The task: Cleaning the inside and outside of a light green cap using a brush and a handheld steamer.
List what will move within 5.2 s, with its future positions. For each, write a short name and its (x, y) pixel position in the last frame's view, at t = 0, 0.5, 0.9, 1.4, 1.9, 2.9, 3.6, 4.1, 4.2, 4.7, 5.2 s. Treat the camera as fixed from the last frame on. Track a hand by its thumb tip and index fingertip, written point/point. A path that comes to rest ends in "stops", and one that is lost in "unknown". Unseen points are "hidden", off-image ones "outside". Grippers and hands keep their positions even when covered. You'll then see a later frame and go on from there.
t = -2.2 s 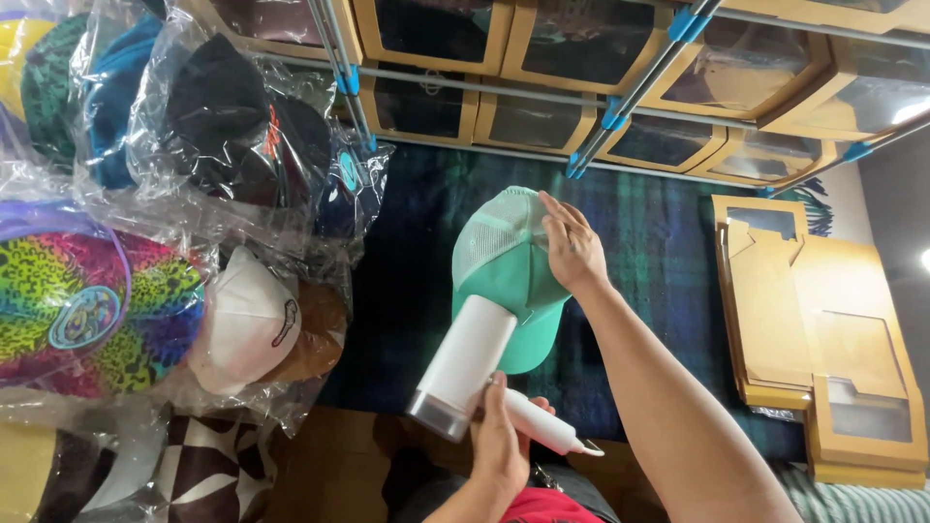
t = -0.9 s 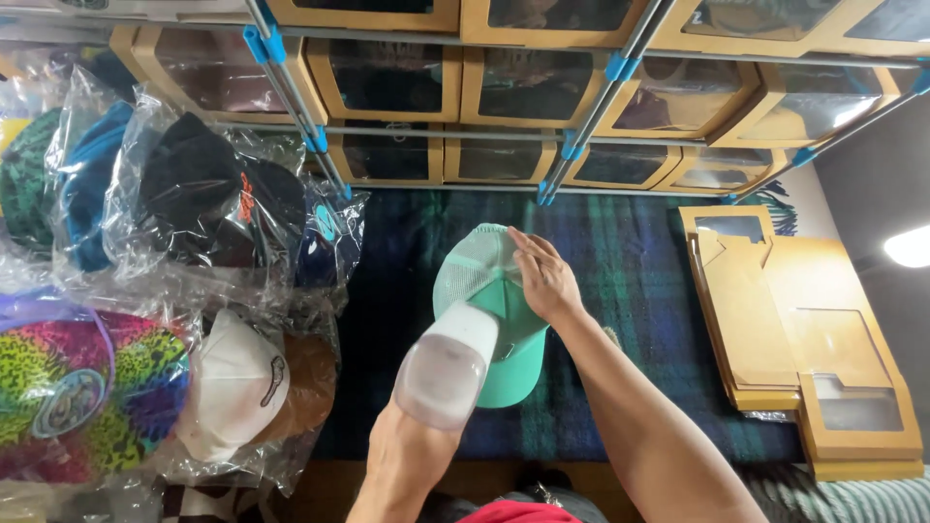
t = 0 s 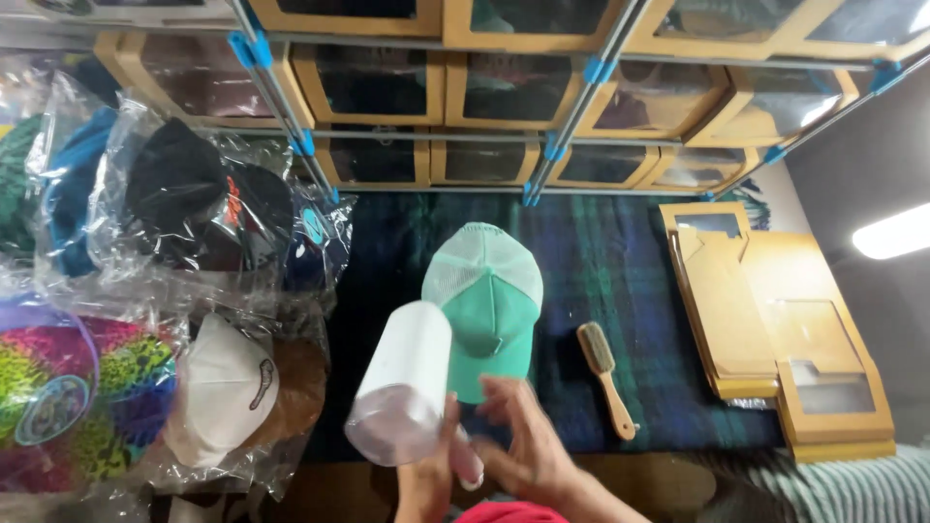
white handheld steamer: (403, 384) (591, 375) (558, 391) (546, 401) (565, 388) (597, 372) (420, 395) (537, 416) (571, 393) (497, 418) (449, 402)
left hand: (456, 401)/(457, 471) (490, 314)/(482, 296) (482, 252)/(479, 231) (485, 248)/(479, 226) (482, 243)/(481, 226) (409, 265)/(422, 293) (424, 371)/(447, 388) (432, 373)/(447, 375) (431, 373)/(447, 375) (431, 371)/(443, 377) (408, 378)/(439, 388)
right hand: (477, 441)/(485, 385) (551, 418)/(559, 419) (508, 410)/(514, 415) (498, 421)/(499, 432) (514, 416)/(518, 419) (580, 421)/(590, 440) (438, 428)/(472, 418) (569, 449)/(564, 415) (586, 434)/(601, 420) (519, 458)/(527, 412) (481, 431)/(502, 409)

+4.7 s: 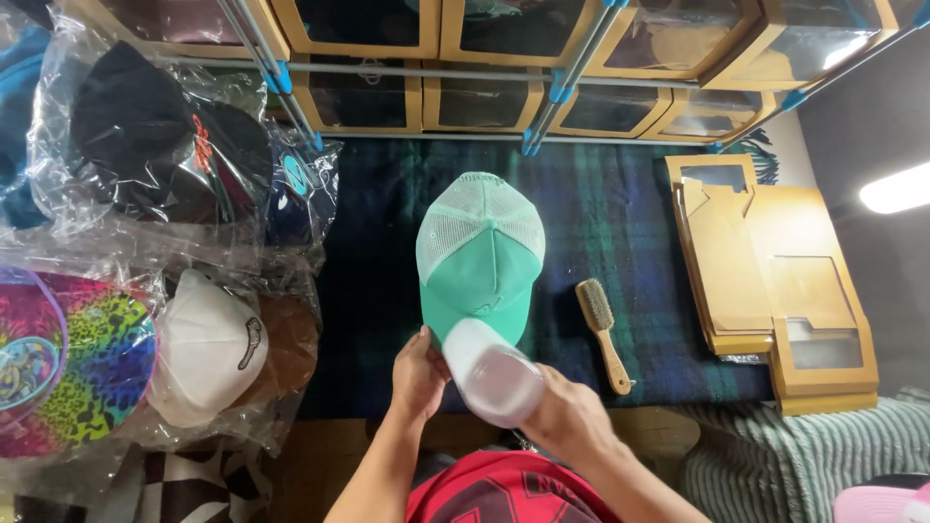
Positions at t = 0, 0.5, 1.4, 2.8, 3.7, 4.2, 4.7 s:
white handheld steamer: (493, 373) (445, 358) (563, 263) (603, 248) (659, 320) (306, 284) (339, 283)
left hand: (425, 327)/(437, 333) (401, 335)/(434, 344) (462, 241)/(453, 211) (459, 224)/(445, 195) (436, 325)/(431, 297) (357, 322)/(363, 325) (354, 302)/(360, 313)
right hand: (515, 412)/(524, 368) (477, 387)/(498, 365) (554, 314)/(567, 318) (606, 269)/(600, 279) (621, 375)/(632, 354) (406, 402)/(392, 352) (539, 253)/(548, 241)

